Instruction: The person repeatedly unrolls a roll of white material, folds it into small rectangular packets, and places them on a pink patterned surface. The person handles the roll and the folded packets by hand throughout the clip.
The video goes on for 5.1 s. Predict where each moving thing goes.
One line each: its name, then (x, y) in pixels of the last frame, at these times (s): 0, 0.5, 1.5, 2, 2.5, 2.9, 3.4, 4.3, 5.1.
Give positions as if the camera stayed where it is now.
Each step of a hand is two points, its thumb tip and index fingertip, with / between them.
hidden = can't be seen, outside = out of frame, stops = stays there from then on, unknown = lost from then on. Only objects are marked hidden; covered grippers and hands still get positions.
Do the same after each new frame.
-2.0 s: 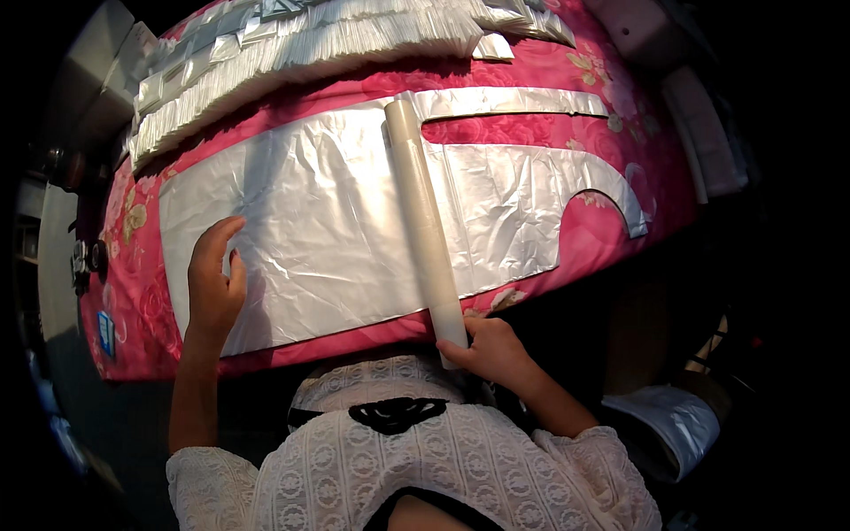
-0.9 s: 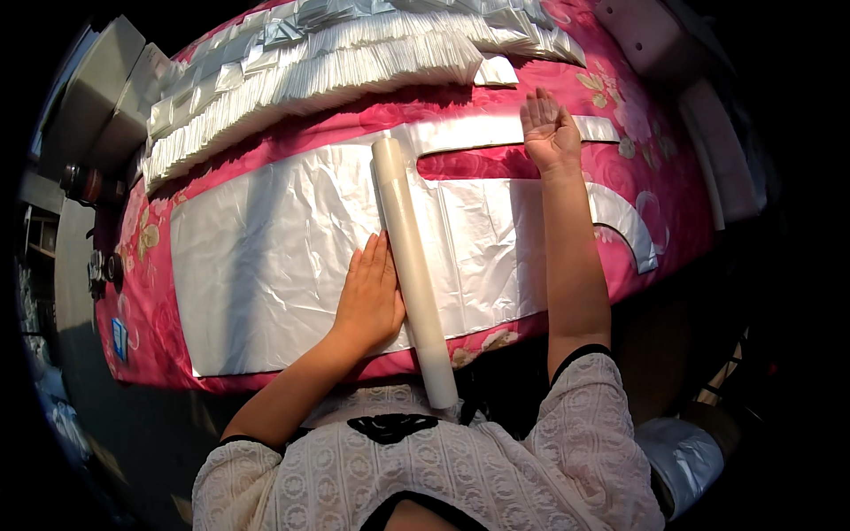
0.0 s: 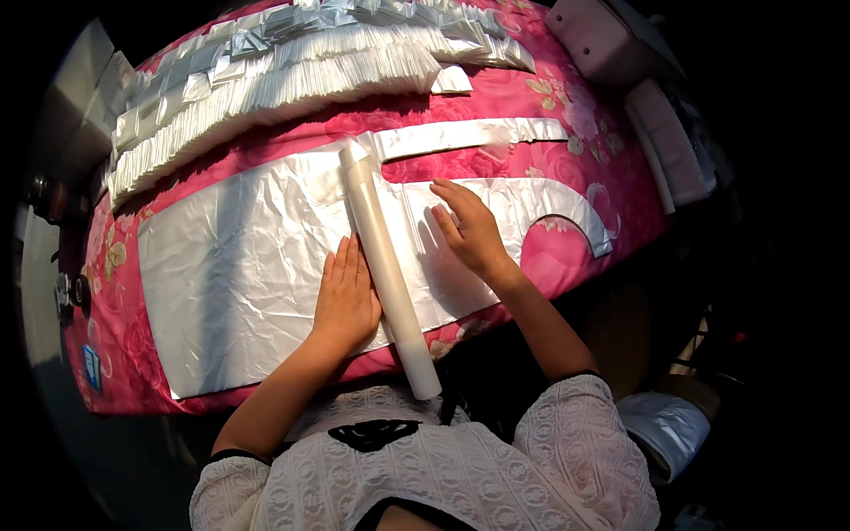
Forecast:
long white roller tube: (385, 269) (376, 274) (170, 312) (156, 331) (240, 296) (292, 331) (303, 342) (287, 399) (341, 307)
thin white plastic apron: (339, 246) (326, 259) (173, 277) (162, 296) (241, 262) (299, 307) (306, 312) (368, 256) (332, 244)
left hand: (374, 289)/(362, 244) (327, 284)/(327, 241) (227, 415)/(183, 396) (190, 444)/(219, 404) (243, 401)/(275, 370) (264, 395)/(294, 401) (289, 425)/(294, 411) (232, 443)/(242, 416) (340, 408)/(346, 354)
right hand: (427, 214)/(425, 191) (400, 330)/(383, 286) (160, 344)/(144, 319) (135, 311)/(141, 284) (210, 296)/(226, 268) (303, 207)/(313, 198) (329, 213)/(331, 220) (420, 153)/(418, 157) (350, 163)/(360, 134)

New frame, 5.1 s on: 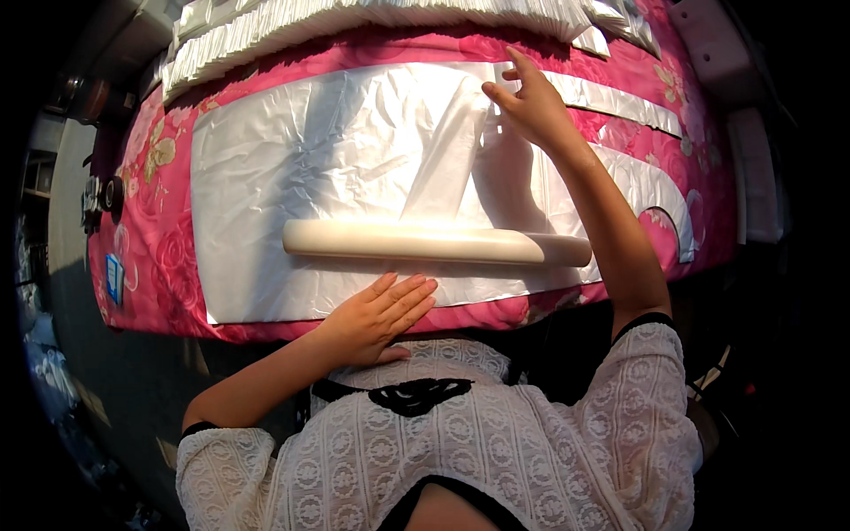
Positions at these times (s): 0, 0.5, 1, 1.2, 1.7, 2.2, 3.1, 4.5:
long white roller tube: (436, 244) (525, 175) (457, 256) (441, 185) (450, 110) stops
thin white plastic apron: (445, 173) (424, 208) (423, 185) (419, 221) (420, 224) (423, 253) (421, 190) (411, 220)
left hand: (408, 356)/(431, 298) (419, 360)/(434, 302) (423, 326)/(442, 298) (429, 328)/(448, 299) (412, 334)/(430, 309) (407, 307)/(417, 260) (433, 282)/(423, 218) (398, 235)/(368, 187)
right hand: (484, 89)/(497, 62) (532, 196)/(536, 159) (468, 265)/(447, 235) (446, 197)/(424, 168) (459, 251)/(420, 226) (457, 271)/(436, 247) (444, 230)/(452, 195) (440, 225)/(448, 232)

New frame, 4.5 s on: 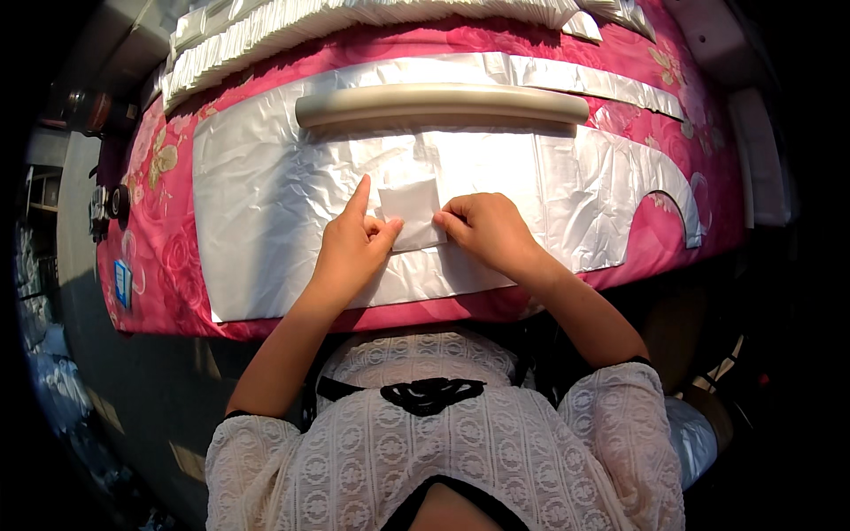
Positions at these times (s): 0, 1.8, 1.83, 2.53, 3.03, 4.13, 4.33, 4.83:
long white roller tube: (444, 102) (444, 102) (444, 102) (444, 102) (444, 102) (455, 103) (440, 107) (486, 194)
thin white plastic apron: (410, 212) (380, 250) (371, 272) (598, 69) (589, 31) stops
small translucent plastic scrap: (614, 120) (614, 120) (614, 120) (614, 120) (614, 120) (614, 120) (620, 118) (687, 119)
left hand: (397, 228)/(367, 182) (345, 334)/(357, 332) (342, 335)/(356, 334) (365, 322)/(364, 311) (370, 310)/(372, 298) (449, 139)/(468, 96) (432, 119)/(466, 85) (489, 212)/(513, 203)
right hand: (438, 216)/(448, 224) (338, 281)/(333, 227) (329, 300)/(320, 247) (614, 85)/(606, 77) (594, 44)/(606, 34) (638, 183)/(654, 160) (586, 137)/(597, 120) (667, 142)/(676, 127)

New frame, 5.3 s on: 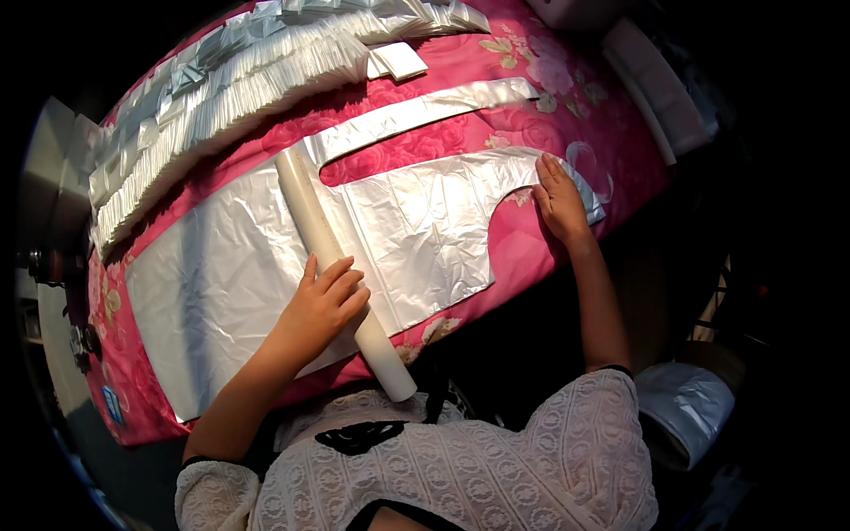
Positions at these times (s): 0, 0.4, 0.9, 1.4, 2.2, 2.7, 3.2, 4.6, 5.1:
long white roller tube: (337, 272) (335, 273) (317, 248) (344, 273) (345, 279) (334, 276) (334, 276) (183, 339) (171, 346)
thin white plastic apron: (365, 246) (366, 247) (354, 254) (316, 262) (307, 263) (306, 262) (276, 210) (208, 306) (181, 287)
left hand: (349, 307)/(361, 291) (345, 309)/(359, 292) (339, 299)/(348, 291) (189, 347)/(193, 350) (339, 304)/(318, 259) (336, 307)/(315, 260) (343, 303)/(324, 261) (143, 369)/(152, 351) (223, 422)/(180, 413)
right hand: (535, 186)/(538, 159) (565, 185)/(570, 180) (330, 358)/(328, 333) (379, 382)/(409, 370) (370, 360)/(413, 358) (387, 104)/(374, 109) (167, 241)/(181, 221) (221, 476)/(199, 462) (165, 367)/(145, 346)

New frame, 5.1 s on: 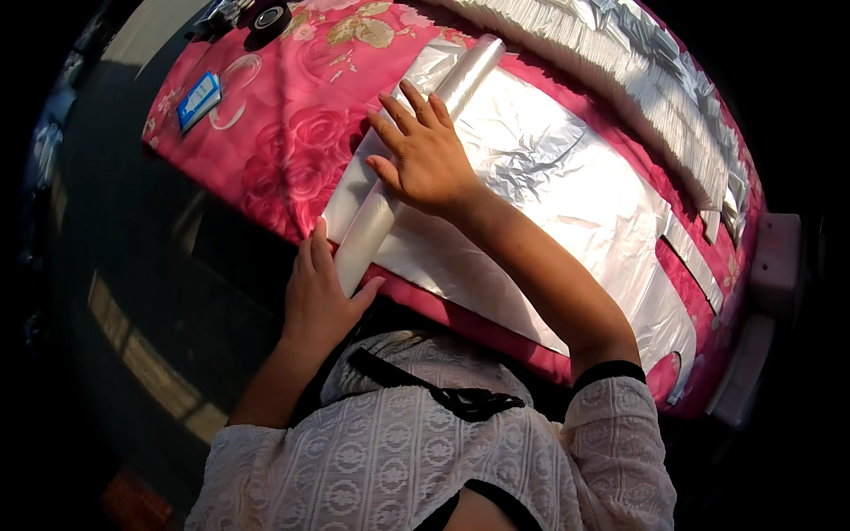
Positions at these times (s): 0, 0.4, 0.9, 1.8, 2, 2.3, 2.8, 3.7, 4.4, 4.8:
long white roller tube: (412, 157) (435, 183) (524, 222) (471, 274) (458, 278) (448, 294) (513, 318) (559, 277) (595, 297) (573, 194)
thin white plastic apron: (438, 113) (447, 155) (539, 194) (503, 253) (501, 255) (538, 248) (570, 254) (564, 238) (568, 240) (543, 267)
left hand: (364, 275)/(324, 217) (396, 349)/(408, 293) (407, 381)/(448, 333) (414, 344)/(412, 331) (411, 345)/(408, 330) (380, 363)/(389, 341) (449, 311)/(478, 286) (479, 366)/(521, 321) (485, 346)/(521, 321) (495, 351)/(523, 333)
right hand: (372, 160)/(374, 114) (448, 98)/(439, 98) (588, 130)/(564, 118) (609, 200)/(597, 200) (579, 206)/(572, 215) (621, 210)/(617, 218) (652, 220)/(647, 225) (583, 275)/(604, 231) (594, 316)/(604, 284) (576, 208)/(571, 178)

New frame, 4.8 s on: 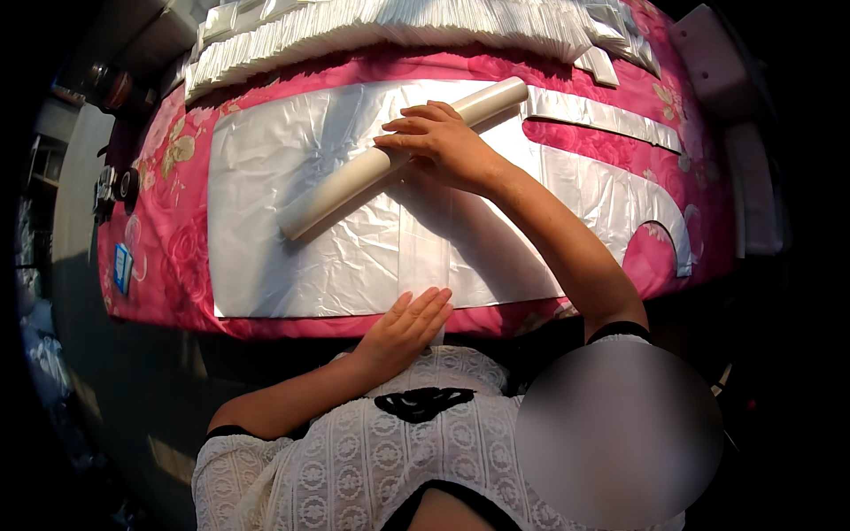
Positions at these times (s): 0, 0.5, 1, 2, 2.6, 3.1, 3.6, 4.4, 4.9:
thin white plastic apron: (425, 232) (426, 247) (432, 262) (429, 193) (424, 242) (418, 223) (433, 239) (362, 318) (613, 72)
left hand: (425, 335)/(443, 305) (408, 341)/(430, 317) (415, 302)/(423, 241) (410, 239)/(427, 205) (415, 295)/(415, 257) (407, 247)/(379, 183) (456, 269)/(412, 189) (349, 358)/(345, 348) (398, 313)/(404, 288)
right hand: (412, 160)/(377, 142) (460, 296)/(424, 265) (457, 264)/(445, 246) (462, 213)/(441, 189) (452, 259)/(445, 251) (439, 226)/(450, 240) (462, 243)/(479, 233) (348, 351)/(332, 322) (621, 77)/(619, 73)

